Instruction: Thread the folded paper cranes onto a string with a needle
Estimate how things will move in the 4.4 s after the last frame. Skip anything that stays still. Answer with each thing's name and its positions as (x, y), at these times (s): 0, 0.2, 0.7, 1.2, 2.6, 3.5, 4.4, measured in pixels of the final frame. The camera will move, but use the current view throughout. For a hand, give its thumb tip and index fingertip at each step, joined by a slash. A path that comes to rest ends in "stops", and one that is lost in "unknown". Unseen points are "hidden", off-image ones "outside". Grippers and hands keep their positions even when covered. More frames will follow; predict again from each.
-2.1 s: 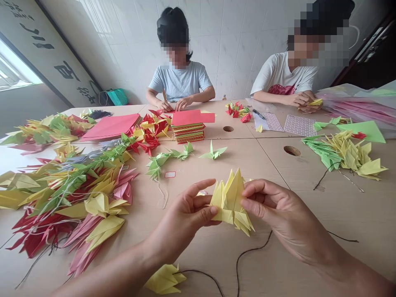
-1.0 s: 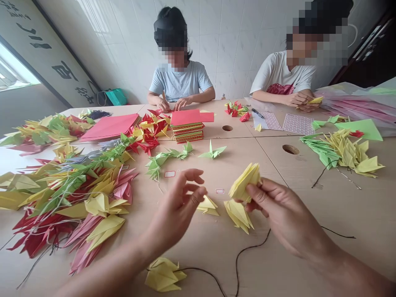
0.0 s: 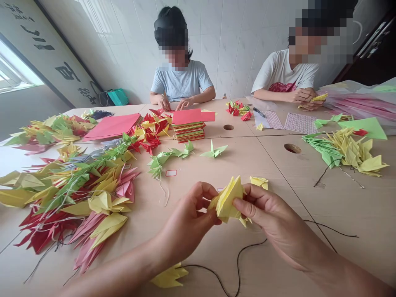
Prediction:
stack of yellow paper cranes: (230, 200) (230, 199) (229, 200) (210, 192) (217, 190) (220, 195) (224, 202)
yellow paper crane: (259, 183) (259, 183) (259, 183) (259, 183) (259, 183) (250, 205) (234, 195)
left hand: (224, 205)/(217, 201) (233, 216)/(220, 204) (235, 220)/(219, 201) (213, 191)/(202, 181) (215, 192)/(214, 199) (223, 201)/(218, 207) (225, 202)/(220, 211)
right hand: (233, 195)/(225, 198) (233, 194)/(227, 199) (232, 195)/(231, 205) (244, 202)/(240, 184) (270, 168)/(264, 162) (242, 208)/(241, 212) (235, 195)/(234, 201)

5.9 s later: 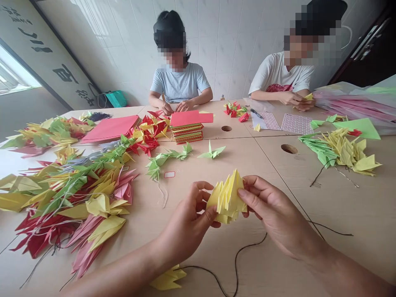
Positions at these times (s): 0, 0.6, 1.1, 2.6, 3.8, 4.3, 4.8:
stack of yellow paper cranes: (226, 198) (226, 200) (224, 206) stops
left hand: (220, 202)/(215, 193) (217, 195)/(228, 193) (218, 199)/(232, 199) (218, 201)/(232, 201) (224, 207)/(235, 198) (227, 212)/(233, 201) (231, 216)/(230, 201)
right hand: (239, 186)/(234, 189) (237, 185)/(231, 187) (236, 187)/(231, 189) (238, 185)/(233, 188) (232, 192)/(229, 196) (231, 191)/(230, 200) (233, 190)/(232, 201)

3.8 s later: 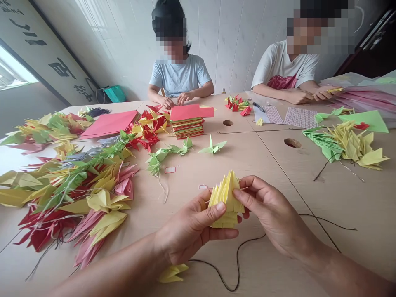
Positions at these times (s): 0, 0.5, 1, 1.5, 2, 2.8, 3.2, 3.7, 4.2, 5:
stack of yellow paper cranes: (226, 200) (227, 203) (227, 200) (222, 196) (224, 191) (226, 193) (227, 195) (223, 203) (223, 202) (194, 173)
left hand: (225, 202)/(236, 193) (229, 207)/(235, 196) (232, 211)/(231, 197) (226, 198)/(225, 194) (209, 186)/(216, 191) (224, 197)/(225, 197) (225, 196)/(224, 184) (227, 201)/(216, 212) (225, 198)/(228, 202) (189, 169)/(194, 171)
right hand: (233, 187)/(230, 191) (232, 186)/(231, 195) (235, 185)/(233, 196) (227, 194)/(218, 196) (232, 189)/(220, 186) (228, 191)/(224, 198) (227, 194)/(215, 200) (225, 202)/(216, 208) (224, 198)/(220, 208) (201, 273)/(196, 249)

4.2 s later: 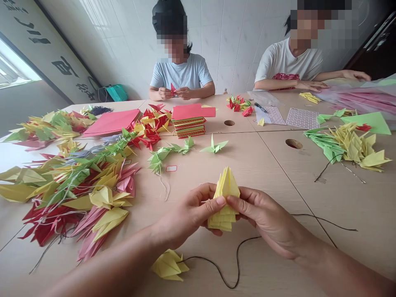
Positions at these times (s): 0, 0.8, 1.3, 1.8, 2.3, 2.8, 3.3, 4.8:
stack of yellow paper cranes: (224, 200) (194, 172) (189, 170) (200, 186) (218, 199) (221, 197) (222, 201) (218, 225)
yellow paper crane: (170, 265) (170, 265) (216, 234) (252, 169) (251, 166) (251, 166) (251, 166) (231, 181)
black string: (238, 248) (238, 248) (241, 251) (285, 213) (285, 213) (285, 213) (285, 213) (249, 215)
left hand: (227, 196)/(229, 200) (191, 167)/(196, 169) (187, 164)/(193, 166) (203, 179)/(206, 186) (223, 194)/(218, 202) (216, 187)/(222, 193) (218, 189)/(222, 198) (216, 190)/(216, 194)
right hand: (225, 196)/(221, 206) (202, 269)/(197, 246) (226, 206)/(230, 214) (252, 152)/(251, 147) (217, 196)/(216, 205) (227, 189)/(217, 192) (225, 195)/(222, 201) (244, 186)/(239, 182)

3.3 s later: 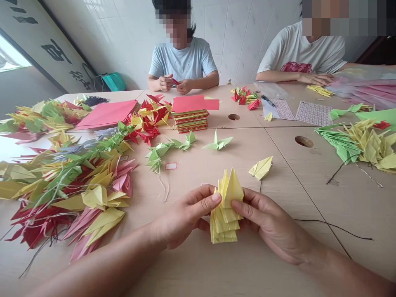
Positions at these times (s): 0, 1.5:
stack of yellow paper cranes: (226, 208) (222, 234)
yellow paper crane: (261, 168) (237, 186)
black string: (309, 220) (257, 225)
left hand: (222, 195)/(225, 203) (219, 196)/(219, 197)
right hand: (229, 201)/(226, 206) (252, 191)/(245, 187)

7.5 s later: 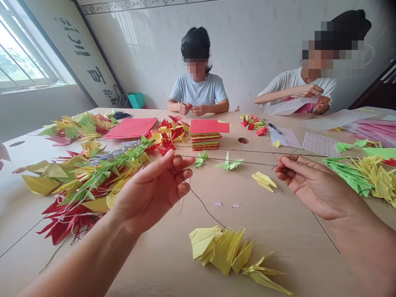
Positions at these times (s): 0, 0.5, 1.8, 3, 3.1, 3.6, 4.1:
black string: (229, 150) (234, 151) (233, 210) (230, 216) (230, 216) (230, 218) (241, 220)
long metal needle: (282, 167) hidden (248, 201) (255, 206) (256, 205) (251, 205) (261, 197)
left hand: (176, 154)/(176, 160) (186, 161)/(190, 165) (226, 222)/(227, 234) (225, 202)/(223, 216) (224, 202)/(222, 215) (228, 205)/(223, 216) (243, 234)/(243, 243)

